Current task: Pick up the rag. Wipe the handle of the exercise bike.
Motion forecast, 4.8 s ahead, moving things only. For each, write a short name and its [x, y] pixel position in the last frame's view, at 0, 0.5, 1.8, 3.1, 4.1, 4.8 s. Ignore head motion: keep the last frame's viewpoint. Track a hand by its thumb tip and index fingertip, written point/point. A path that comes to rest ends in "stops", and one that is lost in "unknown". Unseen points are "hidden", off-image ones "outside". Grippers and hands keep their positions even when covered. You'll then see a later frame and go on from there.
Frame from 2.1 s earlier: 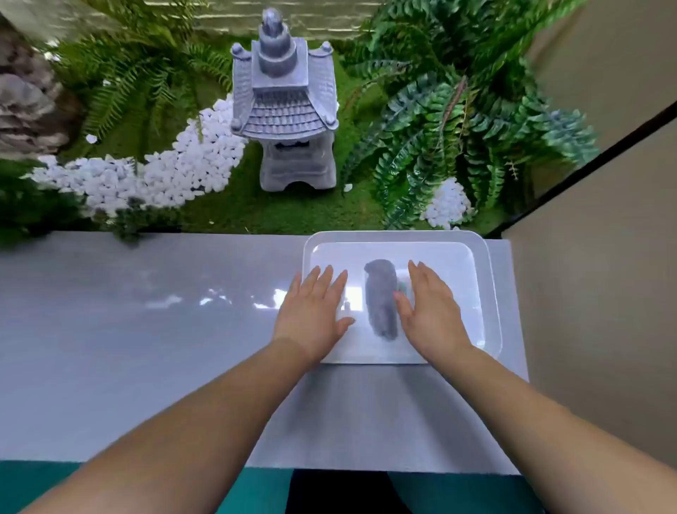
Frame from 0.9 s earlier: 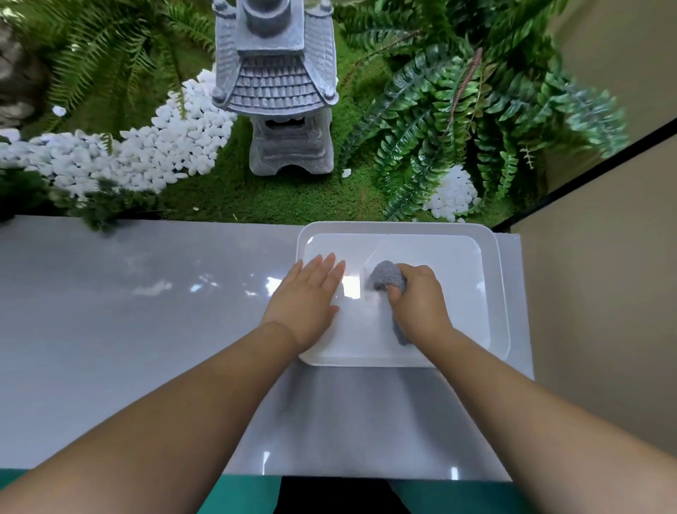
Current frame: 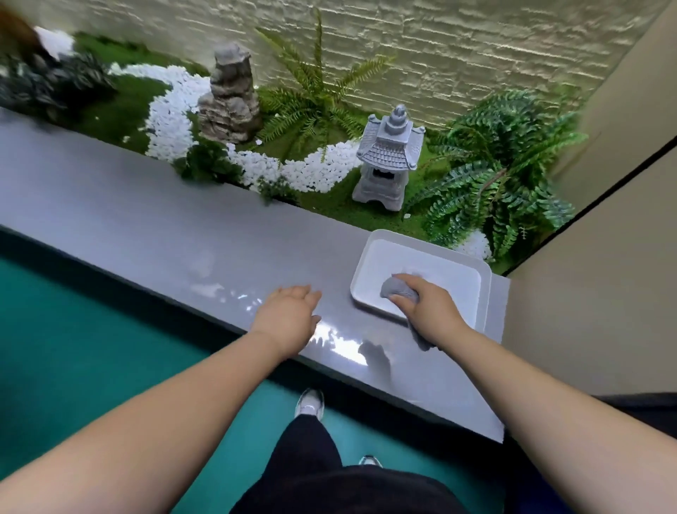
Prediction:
gray rag: [403, 298] [365, 408] outside hidden hidden hidden
left hand: [317, 310]/[319, 284] [266, 459]/[259, 414] outside unknown
right hand: [391, 293]/[392, 276] [348, 398]/[342, 370] outside unknown

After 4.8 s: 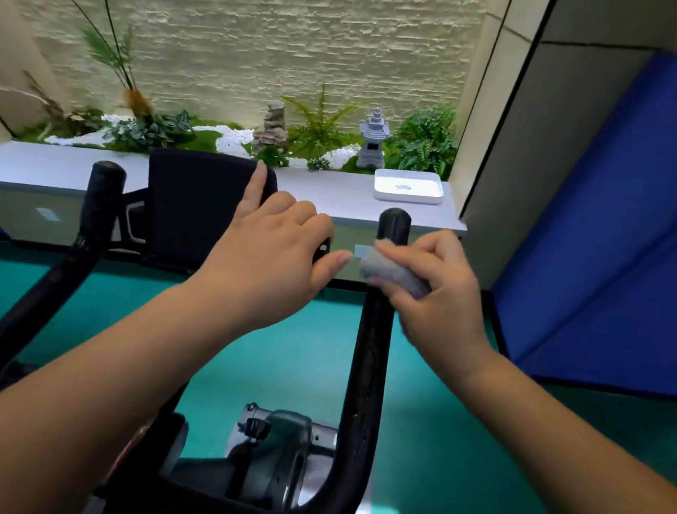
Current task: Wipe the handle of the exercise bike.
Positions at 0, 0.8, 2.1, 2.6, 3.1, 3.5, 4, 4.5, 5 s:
gray rag: [395, 278] [404, 266] [410, 265] [428, 296] [420, 287] [418, 298] [416, 279] [416, 228] [374, 242]
left hand: [346, 247]/[315, 245] [346, 256]/[336, 239] [342, 252]/[334, 243] [342, 253]/[334, 244] [342, 254]/[335, 243] [342, 254]/[333, 242] [341, 251]/[333, 242] [339, 262]/[328, 216] [318, 266]/[315, 214]
right hand: [375, 272]/[381, 235] [381, 254]/[399, 217] [418, 218]/[388, 234] [414, 258]/[413, 254] [408, 254]/[407, 236] [404, 259]/[400, 247] [411, 239]/[400, 230] [389, 227]/[392, 199] [363, 248]/[358, 241]

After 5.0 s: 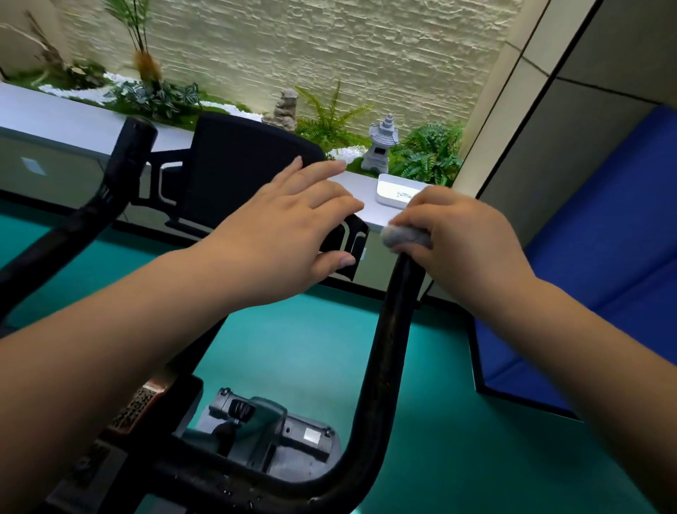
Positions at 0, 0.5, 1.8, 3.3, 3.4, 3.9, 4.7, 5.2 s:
gray rag: [406, 237] [394, 255] [419, 276] [408, 352] [413, 326] [402, 361] [414, 395] [398, 420]
left hand: [355, 252]/[353, 202] [354, 256]/[357, 203] [364, 275]/[371, 204] [223, 349]/[250, 306] [217, 359]/[244, 311] [222, 327]/[247, 288] [226, 334]/[245, 315] [224, 337]/[241, 327]
right hand: [395, 242]/[390, 235] [377, 253]/[370, 242] [406, 276]/[409, 247] [383, 347]/[381, 326] [390, 320]/[389, 302] [372, 358]/[374, 341] [386, 368]/[397, 363] [408, 372]/[401, 381]

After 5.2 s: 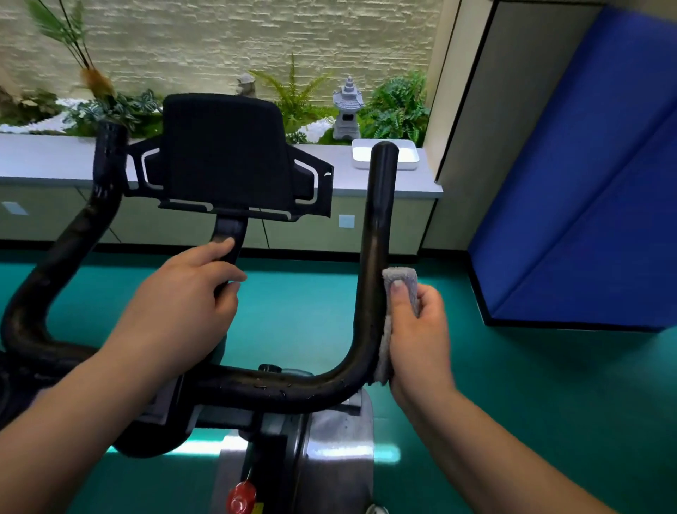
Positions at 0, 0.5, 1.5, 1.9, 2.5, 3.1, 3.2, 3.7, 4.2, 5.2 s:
gray rag: [391, 321] [387, 314] [396, 261] [363, 243] [346, 256] [335, 320] [339, 281] [350, 293] [374, 332] [357, 382]
left hand: [232, 286]/[245, 277] [230, 289]/[243, 288] [230, 288]/[242, 287] [232, 287]/[243, 289] [228, 286]/[241, 289] [225, 282]/[241, 282] [225, 282]/[241, 284] [226, 283]/[242, 285] [226, 311]/[242, 310] [198, 323]/[221, 308]
right hand: [393, 281]/[389, 290] [388, 256]/[366, 288] [376, 255]/[375, 239] [354, 248]/[348, 231] [355, 251]/[352, 251] [348, 316]/[354, 308] [350, 285]/[351, 287] [333, 306]/[330, 294] [355, 339]/[346, 321] [336, 384]/[337, 349]

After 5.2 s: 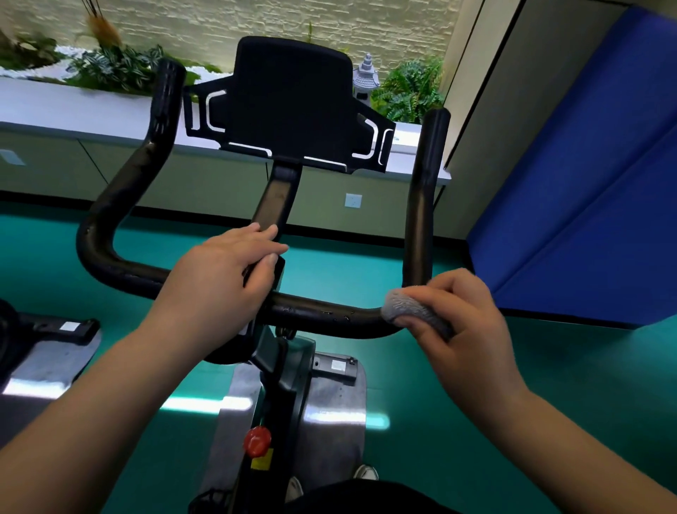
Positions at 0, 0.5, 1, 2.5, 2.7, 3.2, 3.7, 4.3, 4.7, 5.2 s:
gray rag: [417, 312] [347, 321] [298, 308] [373, 306] [365, 306] [396, 305] [348, 305] [365, 319] [438, 317] [386, 397]
left hand: [270, 254]/[286, 244] [259, 253]/[279, 242] [247, 260]/[272, 246] [246, 257]/[268, 246] [246, 257]/[268, 244] [245, 256]/[269, 244] [244, 258]/[268, 246] [254, 264]/[270, 245] [253, 259]/[269, 241] [251, 256]/[269, 239]
right hand: [400, 311]/[396, 285] [333, 320]/[334, 295] [287, 317]/[291, 291] [298, 292]/[305, 299] [299, 295]/[309, 304] [343, 307]/[341, 301] [328, 321]/[316, 295] [353, 318]/[347, 298] [420, 298]/[417, 281] [377, 347]/[367, 345]

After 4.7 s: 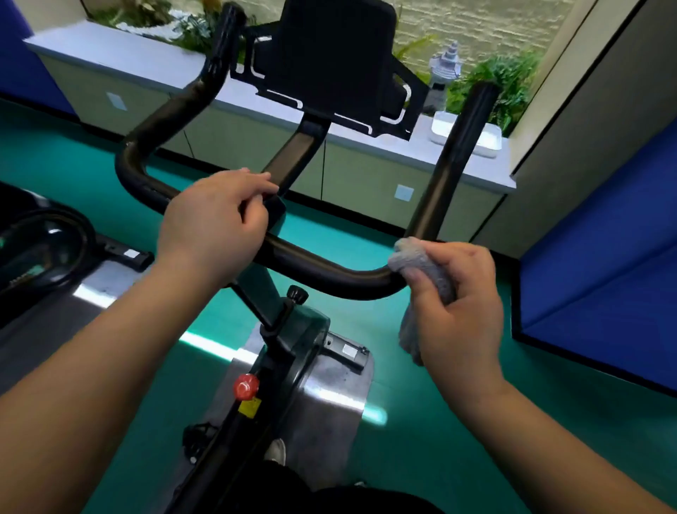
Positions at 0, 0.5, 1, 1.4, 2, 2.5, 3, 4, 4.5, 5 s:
gray rag: [419, 291] [349, 360] [297, 345] [262, 324] [273, 328] [388, 331] [380, 317] [430, 255] [476, 287] [615, 302]
left hand: [253, 194]/[274, 183] [250, 190]/[273, 181] [251, 192]/[275, 183] [251, 194]/[273, 181] [253, 195]/[275, 181] [253, 194]/[274, 182] [264, 195]/[279, 185] [267, 204]/[279, 190] [355, 225]/[364, 207] [537, 264]/[546, 243]
right hand: [406, 268]/[405, 248] [355, 311]/[344, 306] [300, 311]/[297, 299] [264, 287]/[271, 278] [276, 290]/[281, 279] [392, 296]/[400, 279] [389, 278]/[391, 259] [427, 222]/[433, 196] [488, 251]/[489, 231] [626, 261]/[620, 257]

